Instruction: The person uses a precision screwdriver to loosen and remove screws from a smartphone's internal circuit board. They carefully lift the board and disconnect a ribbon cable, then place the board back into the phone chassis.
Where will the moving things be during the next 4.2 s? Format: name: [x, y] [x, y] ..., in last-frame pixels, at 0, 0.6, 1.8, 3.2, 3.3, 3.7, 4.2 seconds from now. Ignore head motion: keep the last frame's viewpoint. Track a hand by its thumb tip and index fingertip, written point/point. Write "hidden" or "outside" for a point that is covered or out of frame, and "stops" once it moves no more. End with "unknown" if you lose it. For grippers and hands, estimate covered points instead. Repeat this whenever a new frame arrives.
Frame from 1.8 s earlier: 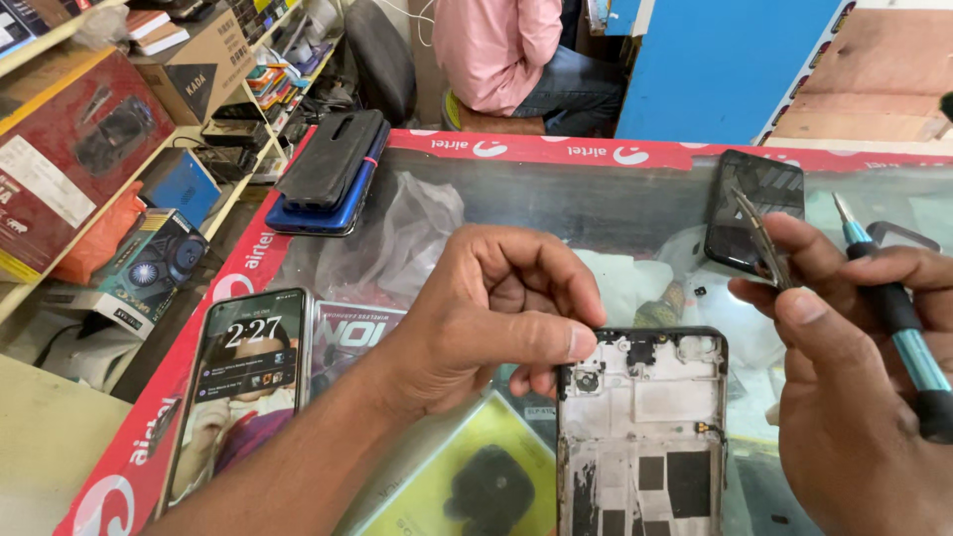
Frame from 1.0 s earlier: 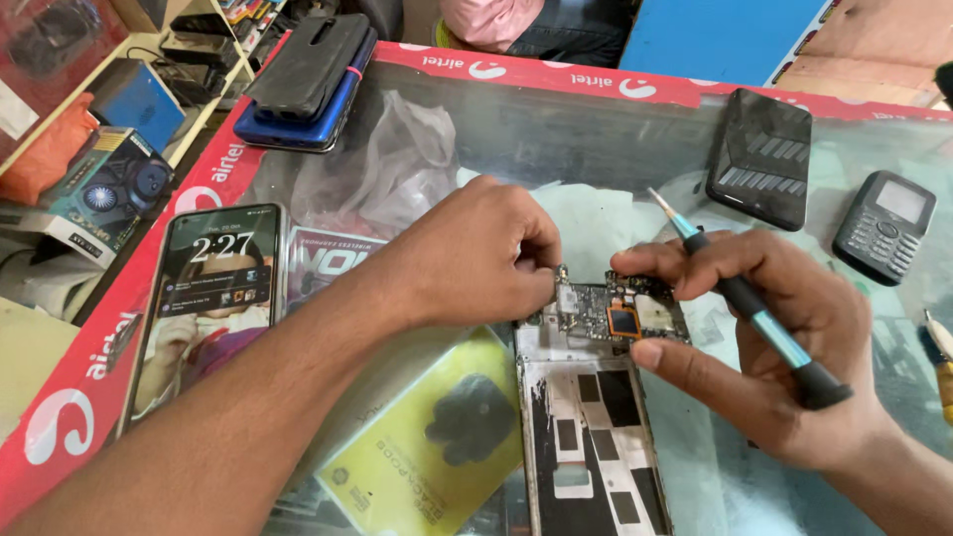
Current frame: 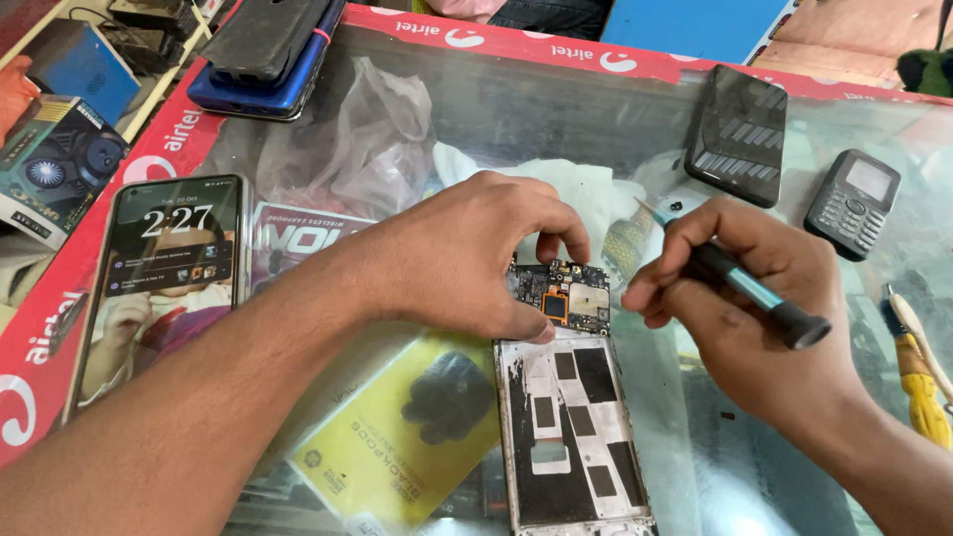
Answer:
black and teal precision screwdriver: [737, 277] [705, 306] [742, 266] [714, 275] [716, 275] [727, 265] [744, 261]
smartphone circuit board: [560, 295] [557, 269] [563, 276] [549, 310] [548, 310] [549, 303] [550, 300]
left hand: [540, 337]/[573, 264] [535, 306]/[542, 242] [543, 324]/[566, 247] [582, 305]/[559, 295] [579, 296]/[562, 292] [573, 284]/[563, 282] [577, 270]/[566, 278]
right hand: [673, 276]/[671, 275] [619, 347]/[656, 319] [651, 290]/[694, 261] [623, 307]/[669, 263] [628, 308]/[671, 263] [637, 310]/[678, 244] [645, 310]/[695, 233]

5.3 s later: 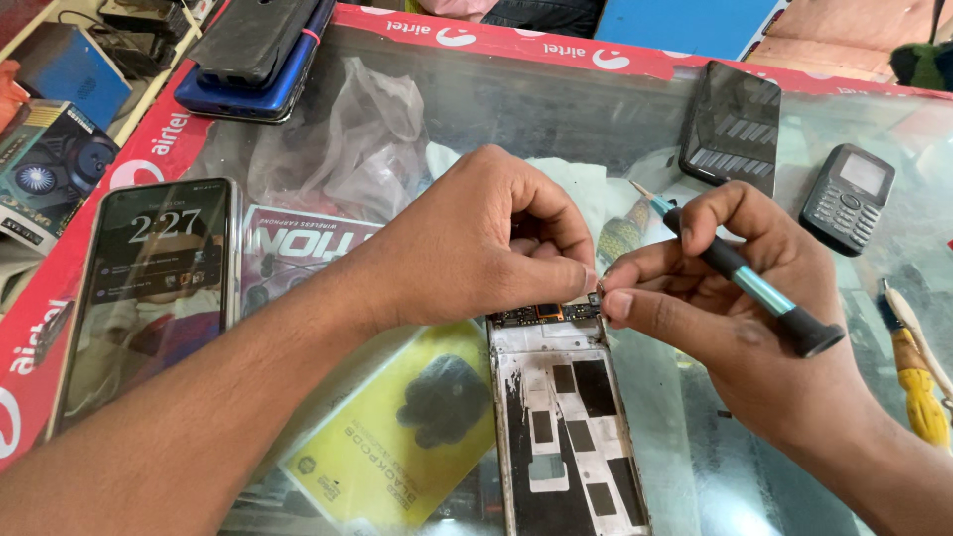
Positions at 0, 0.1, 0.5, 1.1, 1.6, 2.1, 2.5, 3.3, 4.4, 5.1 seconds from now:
black and teal precision screwdriver: [739, 271] [739, 274] [738, 273] [752, 298] [745, 267] [712, 261] [703, 262] [693, 268] [690, 273] [693, 266]
left hand: [586, 285]/[568, 291] [589, 284]/[571, 290] [579, 284]/[570, 287] [596, 289]/[585, 312] [585, 260]/[580, 283] [574, 261]/[566, 276] [575, 256]/[565, 266] [587, 278]/[564, 295] [575, 291]/[557, 314] [574, 289]/[566, 304]
right hand: [631, 300]/[686, 253] [630, 306]/[687, 255] [631, 302]/[691, 252] [634, 313]/[727, 280] [630, 284]/[704, 241] [616, 281]/[676, 241] [608, 284]/[665, 238] [609, 299]/[655, 251] [606, 297]/[649, 254] [613, 292]/[652, 248]

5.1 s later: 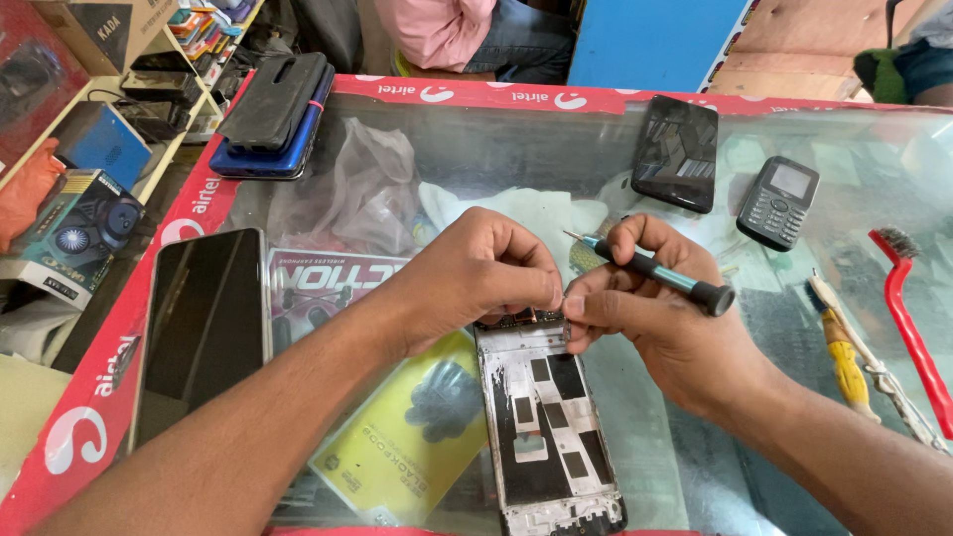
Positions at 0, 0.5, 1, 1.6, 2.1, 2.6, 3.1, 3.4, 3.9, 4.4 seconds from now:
black and teal precision screwdriver: [654, 270] [657, 266] [669, 253] [646, 263] [646, 261] [646, 263] [640, 267] [640, 268] [686, 255] [687, 271]
left hand: [551, 297]/[547, 310] [553, 289]/[546, 303] [554, 315]/[544, 314] [566, 329]/[552, 324] [571, 336]/[553, 334] [558, 328]/[545, 326] [557, 328]/[548, 321] [543, 340]/[554, 323] [553, 335]/[533, 324] [532, 343]/[514, 332]
right hand: [587, 298]/[618, 257] [591, 302]/[623, 252] [606, 269]/[630, 245] [591, 283]/[608, 259] [592, 281]/[606, 256] [597, 305]/[606, 266] [594, 315]/[600, 275] [592, 312]/[602, 275] [635, 247]/[610, 248] [619, 299]/[612, 296]

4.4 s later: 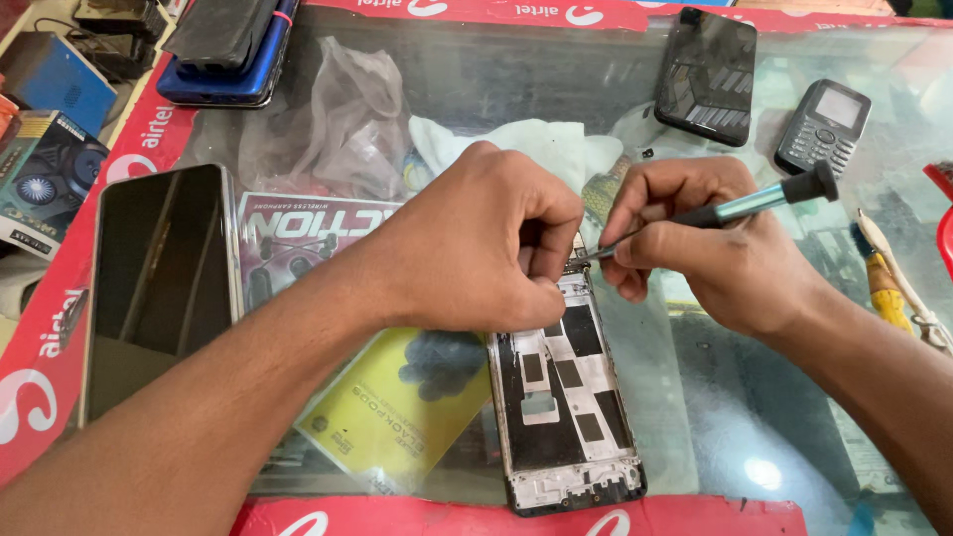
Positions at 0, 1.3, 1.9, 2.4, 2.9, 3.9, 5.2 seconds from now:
black and teal precision screwdriver: [712, 216] [709, 225] [708, 224] [715, 228] [714, 233] [732, 187] [696, 216]
left hand: [537, 297]/[518, 284] [530, 310]/[528, 302] [534, 311]/[530, 301] [531, 314]/[524, 304] [531, 315]/[524, 304] [558, 309]/[551, 305] [572, 285]/[594, 292]
right hand: [633, 248]/[624, 245] [622, 275]/[636, 273] [625, 273]/[640, 275] [626, 275]/[649, 280] [625, 277]/[648, 282] [648, 187]/[637, 199] [613, 235]/[602, 216]

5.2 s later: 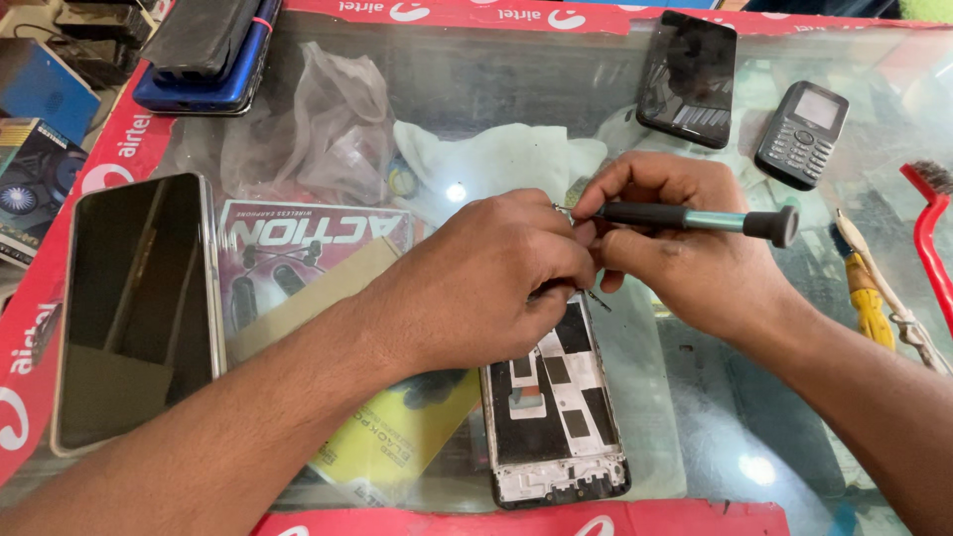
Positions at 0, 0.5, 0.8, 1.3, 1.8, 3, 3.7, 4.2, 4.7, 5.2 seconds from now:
black and teal precision screwdriver: [681, 217] [664, 239] [662, 231] [663, 223] [665, 221] [665, 220] [655, 228] stops
left hand: [558, 289]/[580, 295] [554, 282]/[570, 282] [551, 280]/[570, 281] [542, 278]/[559, 282] [538, 278]/[564, 283] [539, 293]/[530, 297] [537, 290]/[533, 302] [535, 285]/[538, 292] [539, 280]/[530, 297] [541, 282]/[542, 297]
right hand: [599, 238]/[588, 219] [589, 284]/[583, 235] [590, 281]/[583, 225] [591, 280]/[589, 224] [592, 283]/[590, 226] [596, 267]/[592, 223] [585, 272]/[597, 234] [586, 274]/[594, 236] [593, 260]/[592, 224] [596, 269]/[595, 235]

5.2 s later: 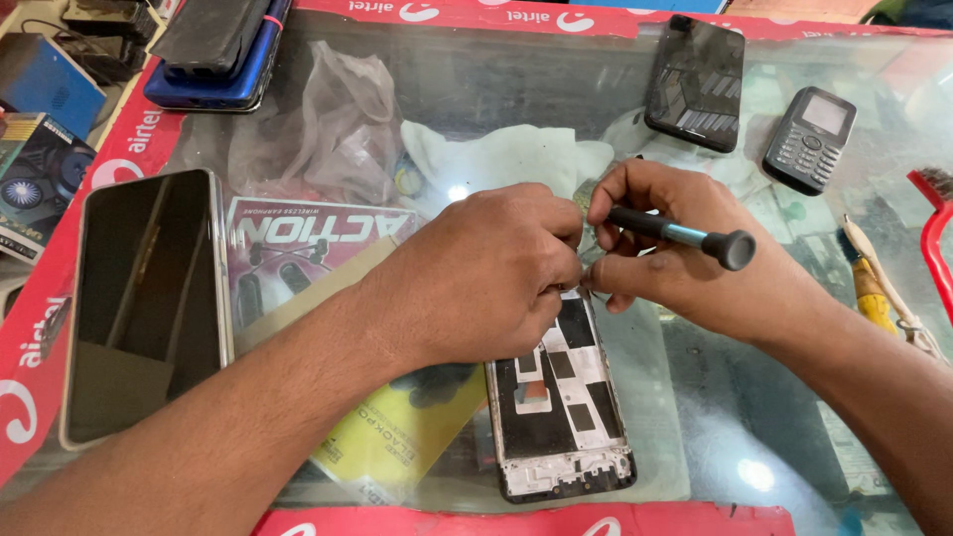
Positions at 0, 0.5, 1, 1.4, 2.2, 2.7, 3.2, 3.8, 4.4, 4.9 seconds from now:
black and teal precision screwdriver: [664, 229] [663, 228] [701, 224] [700, 226] [699, 229] [693, 235] [694, 242] [692, 243] [692, 238] [687, 226]
right hand: [602, 271]/[600, 237] [602, 268]/[600, 236] [615, 257]/[631, 263] [615, 255]/[627, 264] [612, 262]/[628, 268] [609, 265]/[626, 271] [609, 271]/[628, 273] [607, 270]/[626, 272] [604, 267]/[624, 273] [596, 258]/[631, 275]

